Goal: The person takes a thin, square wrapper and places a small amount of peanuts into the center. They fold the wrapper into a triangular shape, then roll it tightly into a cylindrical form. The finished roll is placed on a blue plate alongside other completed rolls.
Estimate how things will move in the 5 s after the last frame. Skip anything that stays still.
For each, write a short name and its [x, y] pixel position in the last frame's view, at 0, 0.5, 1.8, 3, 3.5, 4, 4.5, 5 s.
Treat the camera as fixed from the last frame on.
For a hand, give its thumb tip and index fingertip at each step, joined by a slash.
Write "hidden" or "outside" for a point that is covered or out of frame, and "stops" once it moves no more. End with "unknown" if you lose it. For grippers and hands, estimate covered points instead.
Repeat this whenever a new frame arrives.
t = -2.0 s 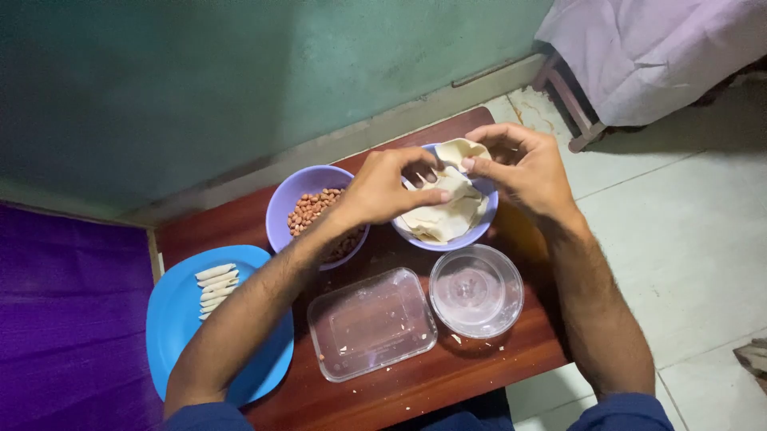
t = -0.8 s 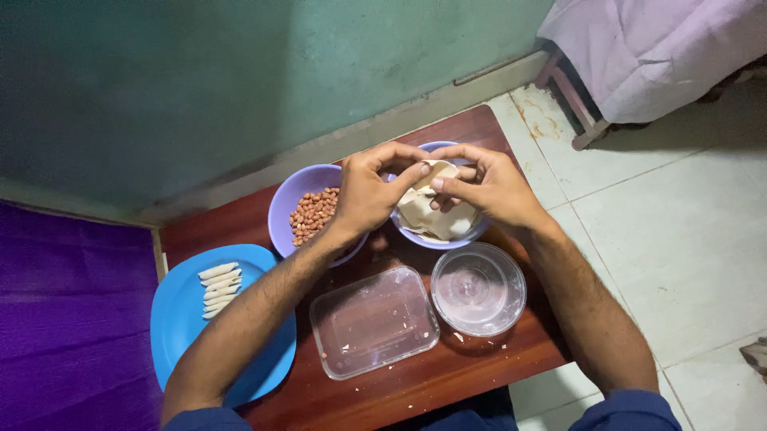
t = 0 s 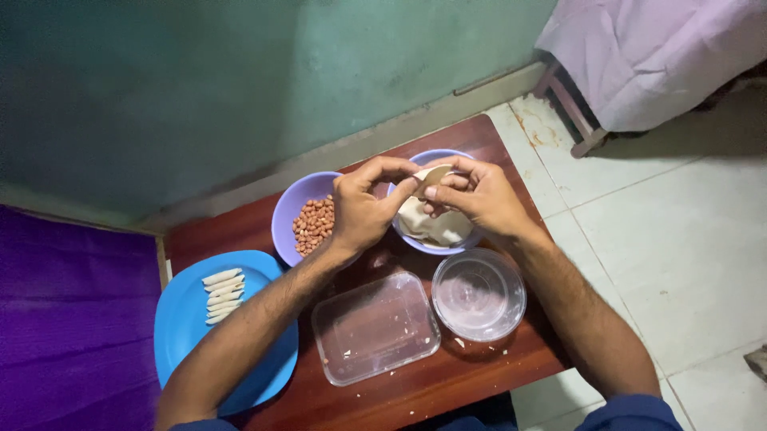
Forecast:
thin square dough wrapper: [433, 178] [419, 180] [416, 183] [287, 312] [268, 334] [278, 308] [285, 298] [285, 299]
left hand: [416, 178]/[418, 167] [408, 186]/[407, 170] [405, 192]/[401, 176] [272, 300]/[261, 280] [252, 313]/[251, 315] [255, 312]/[243, 285] [275, 308]/[270, 333] [256, 299]/[263, 335]
right hand: [429, 194]/[424, 169] [426, 198]/[428, 172] [421, 197]/[420, 195] [298, 315]/[286, 296] [280, 313]/[278, 317] [295, 304]/[294, 300] [300, 299]/[282, 283] [308, 277]/[295, 281]

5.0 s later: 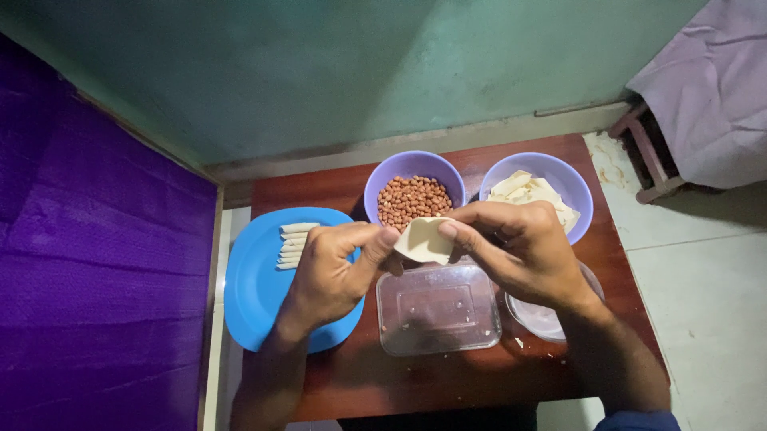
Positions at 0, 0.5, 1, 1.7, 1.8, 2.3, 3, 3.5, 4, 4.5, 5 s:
thin square dough wrapper: [424, 241] [426, 244] [421, 245] [432, 246] [433, 247] [432, 252] [428, 240] [412, 204] [433, 241] [430, 238] [419, 235]
left hand: [406, 232]/[395, 270] [413, 240]/[413, 256] [414, 255]/[419, 250] [422, 258]/[422, 248] [422, 250]/[420, 246] [415, 250]/[405, 259] [411, 235]/[399, 234] [428, 249]/[408, 206] [425, 252]/[424, 242] [412, 233]/[424, 226] [419, 252]/[397, 196]
right hand: [449, 226]/[434, 228] [432, 248]/[420, 236] [431, 243]/[414, 234] [439, 245]/[430, 243] [437, 248]/[428, 241] [438, 234]/[442, 247] [436, 242]/[433, 224] [422, 240]/[421, 211] [433, 266]/[434, 240] [444, 220]/[430, 218] [438, 235]/[430, 222]

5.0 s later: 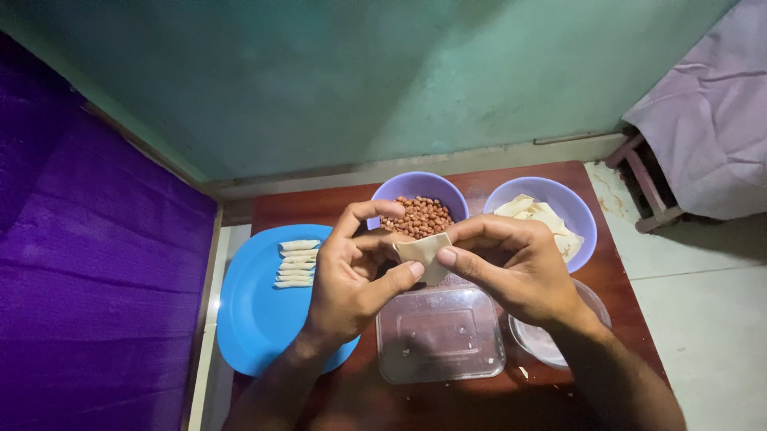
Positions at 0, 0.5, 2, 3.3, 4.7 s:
thin square dough wrapper: [424, 255] [425, 253] [413, 255] [381, 232] [349, 246]
left hand: [424, 273]/[402, 215] [387, 234]/[390, 200] [393, 230]/[388, 207] [380, 229]/[387, 219] [350, 247]/[341, 227]
right hand: [444, 255]/[435, 241] [447, 246]/[436, 238] [445, 288]/[422, 251] [445, 265]/[438, 248] [413, 199]/[410, 200]

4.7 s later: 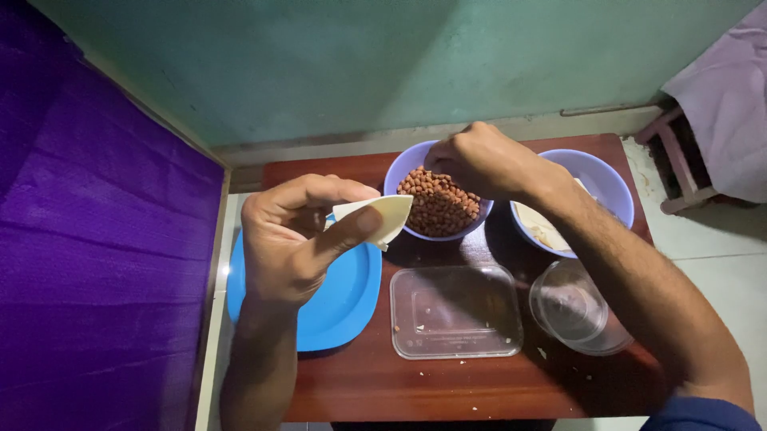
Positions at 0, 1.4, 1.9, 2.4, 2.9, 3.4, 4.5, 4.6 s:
thin square dough wrapper: [380, 217] [373, 220] [374, 217] [381, 212] [378, 199] [426, 197] [456, 224] [456, 224]
pinch of peanuts: hidden hidden hidden hidden [444, 186] [456, 199] hidden hidden
left hand: [382, 218]/[371, 195] [367, 207]/[371, 202] [371, 204]/[374, 198] [380, 198]/[383, 193] [373, 184]/[371, 167] [413, 193]/[415, 175] [455, 240]/[457, 217] [456, 240]/[456, 217]
right hand: [439, 169]/[435, 170] [418, 201]/[409, 199] [452, 181]/[435, 193] [453, 173]/[456, 179] [457, 180]/[471, 183] [461, 207]/[453, 194] [470, 237]/[465, 227] [471, 238]/[465, 225]

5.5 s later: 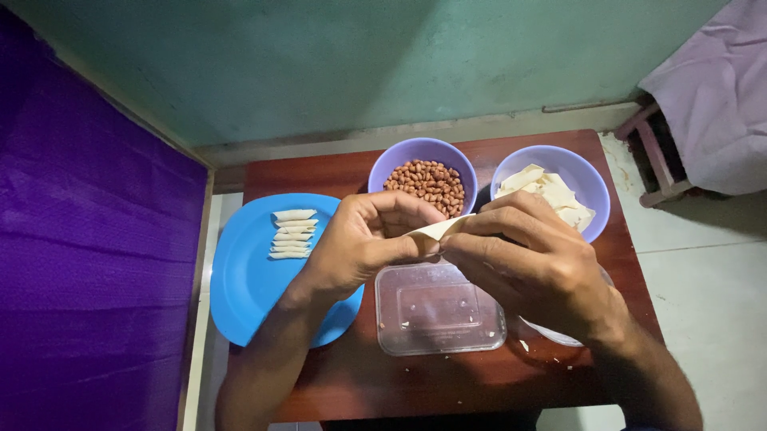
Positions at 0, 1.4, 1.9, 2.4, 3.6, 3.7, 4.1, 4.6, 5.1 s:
left hand: [438, 246]/[440, 227] [430, 241]/[433, 217] [436, 243]/[434, 215] [437, 236]/[432, 215] [437, 237]/[437, 219] [438, 235]/[437, 221] [437, 243]/[440, 215] [438, 249]/[445, 214] [438, 230]/[440, 209]
right hand: [450, 257]/[446, 242] [453, 246]/[450, 239] [455, 242]/[454, 245] [453, 231]/[451, 236] [452, 231]/[451, 236] [456, 229]/[454, 236] [461, 223]/[465, 241] [466, 224]/[467, 234] [465, 220]/[465, 233]

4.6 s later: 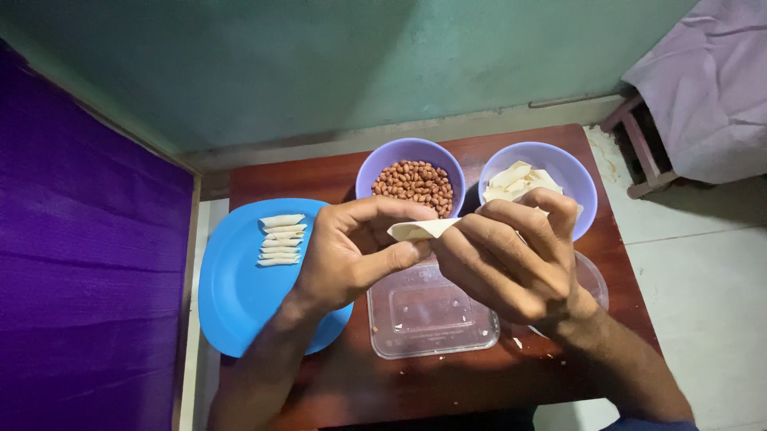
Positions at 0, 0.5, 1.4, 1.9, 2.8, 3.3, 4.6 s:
left hand: [423, 252]/[429, 217] [423, 234]/[424, 212] [418, 227]/[413, 211] [420, 227]/[431, 215] [420, 240]/[429, 226] [426, 248]/[433, 230] [416, 239]/[424, 228]
right hand: [449, 227]/[451, 237] [448, 222]/[449, 236] [444, 237]/[433, 232] [445, 222]/[440, 233] [438, 234]/[432, 235] [450, 244]/[440, 233] [445, 247]/[448, 240]

